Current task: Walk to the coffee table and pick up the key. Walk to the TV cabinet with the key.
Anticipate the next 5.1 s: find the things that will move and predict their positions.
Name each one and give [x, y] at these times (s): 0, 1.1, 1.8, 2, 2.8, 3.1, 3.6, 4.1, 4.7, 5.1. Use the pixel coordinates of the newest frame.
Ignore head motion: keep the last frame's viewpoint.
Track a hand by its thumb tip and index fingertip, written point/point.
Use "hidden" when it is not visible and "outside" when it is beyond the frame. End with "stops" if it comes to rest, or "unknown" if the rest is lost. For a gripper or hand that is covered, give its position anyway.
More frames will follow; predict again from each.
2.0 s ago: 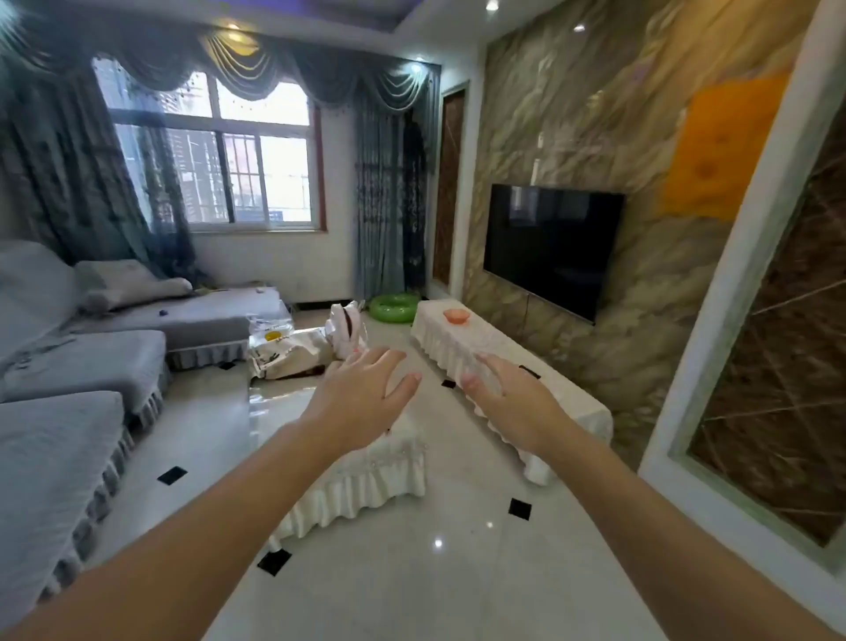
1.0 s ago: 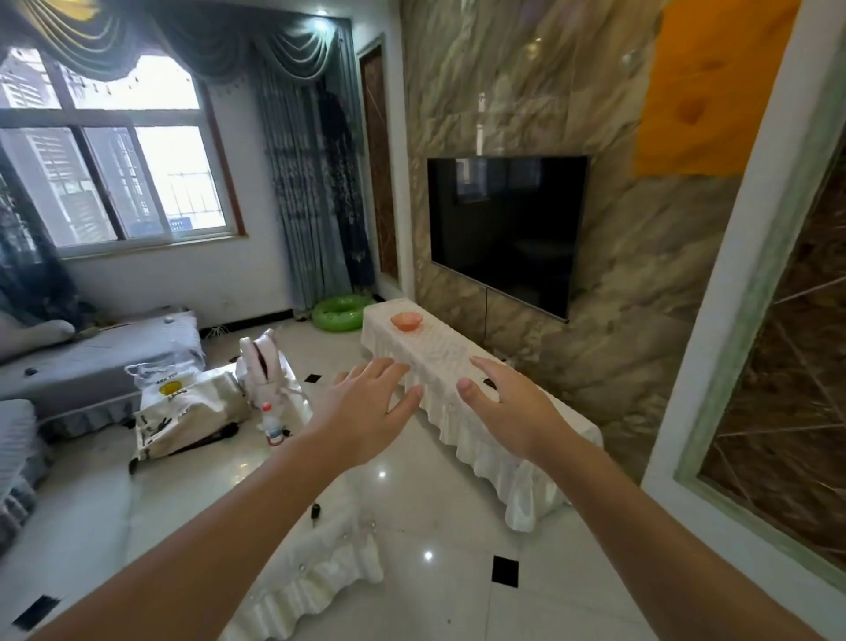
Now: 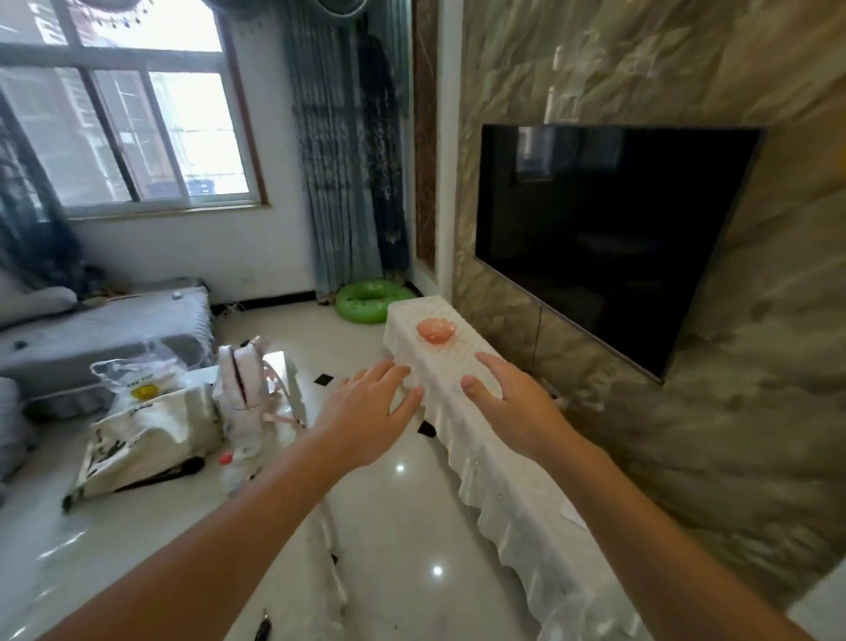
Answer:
key with black head: [263, 628] [263, 628] [263, 628] [263, 628] [263, 628] [263, 628] [264, 624] [272, 613] [245, 526] [254, 472]
left hand: [422, 386]/[410, 365] [215, 342]/[204, 346] [162, 405]/[139, 420] [157, 443]/[132, 465] [221, 545]/[195, 564] [254, 587]/[230, 605] [269, 625]/[250, 623] [267, 609]/[260, 611] [238, 515]/[237, 516] [250, 460]/[250, 460]
right hand: [463, 371]/[476, 348] [236, 330]/[239, 321] [164, 382]/[154, 383] [155, 418]/[143, 422] [212, 532]/[189, 529] [245, 567]/[224, 564] [261, 577]/[240, 573] [265, 568]/[248, 562] [244, 488]/[234, 478] [263, 444]/[256, 435]

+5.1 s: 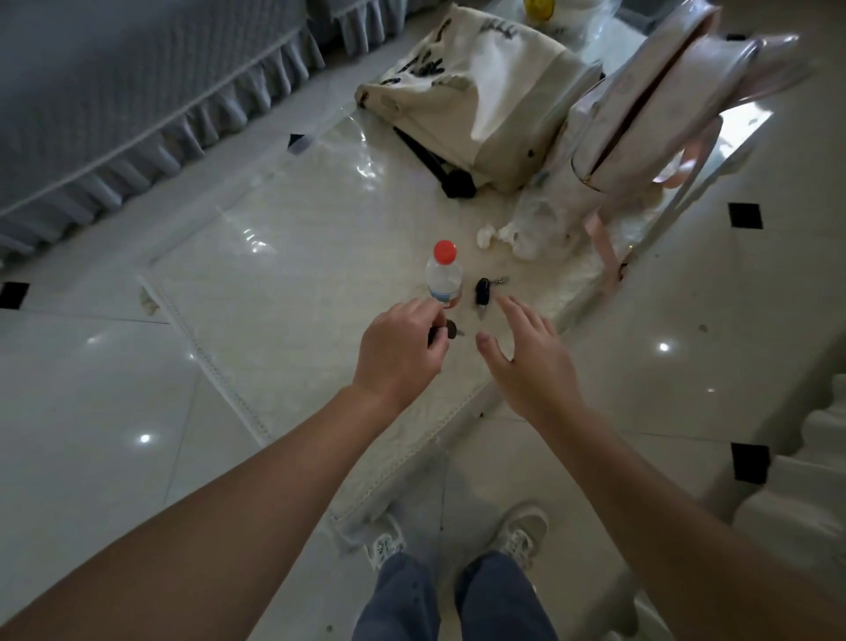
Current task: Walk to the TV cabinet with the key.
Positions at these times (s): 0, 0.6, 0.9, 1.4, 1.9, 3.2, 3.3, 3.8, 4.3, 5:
key with black head: [447, 330] [468, 304] [458, 308] [443, 313] [445, 316] [580, 87] outside hidden hidden hidden
key with black head and ring: [482, 292] [482, 292] [482, 292] [482, 292] [482, 292] [628, 127] [712, 12] hidden hidden hidden
left hand: [441, 328]/[437, 331] [463, 305]/[461, 308] [455, 310]/[453, 309] [439, 315]/[438, 317] [445, 319]/[442, 320] [557, 90]/[559, 81] outside unknown
right hand: [483, 329]/[501, 291] [504, 299]/[513, 271] [493, 285]/[499, 270] [485, 291]/[492, 279] [485, 280]/[493, 284] [656, 77]/[674, 80] outside unknown

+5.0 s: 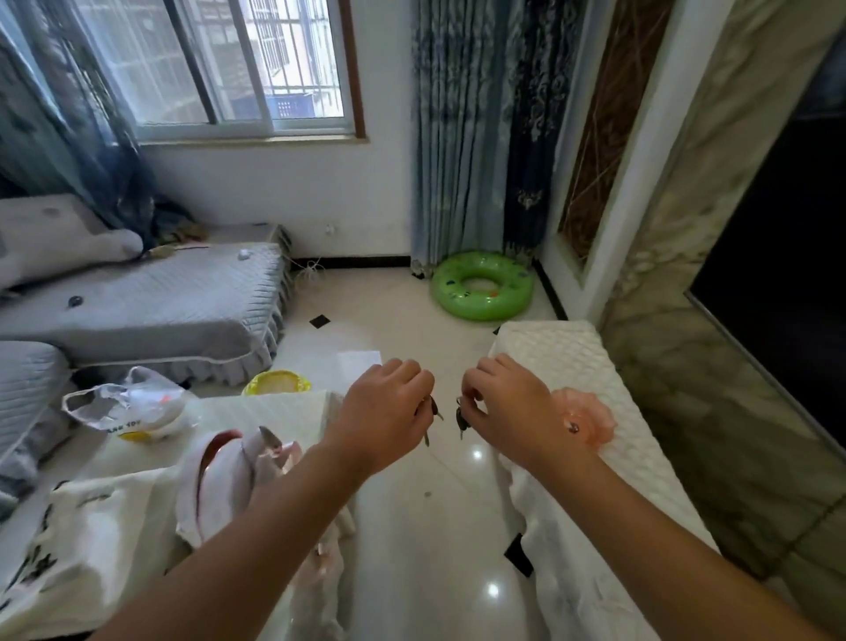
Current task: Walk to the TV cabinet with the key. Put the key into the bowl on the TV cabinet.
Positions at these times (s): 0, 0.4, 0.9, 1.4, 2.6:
key with black head: [434, 411] [464, 359] [507, 320] [568, 319] [571, 399]
key with black head and ring: [463, 418] [492, 371] [537, 337] [595, 344] [576, 406]
left hand: [423, 398]/[419, 400] [456, 348]/[452, 352] [502, 314]/[497, 312] [565, 315]/[562, 315] [569, 395]/[568, 395]
right hand: [467, 398]/[474, 399] [499, 357]/[504, 360] [545, 326]/[548, 330] [601, 341]/[604, 341] [581, 409]/[580, 411]

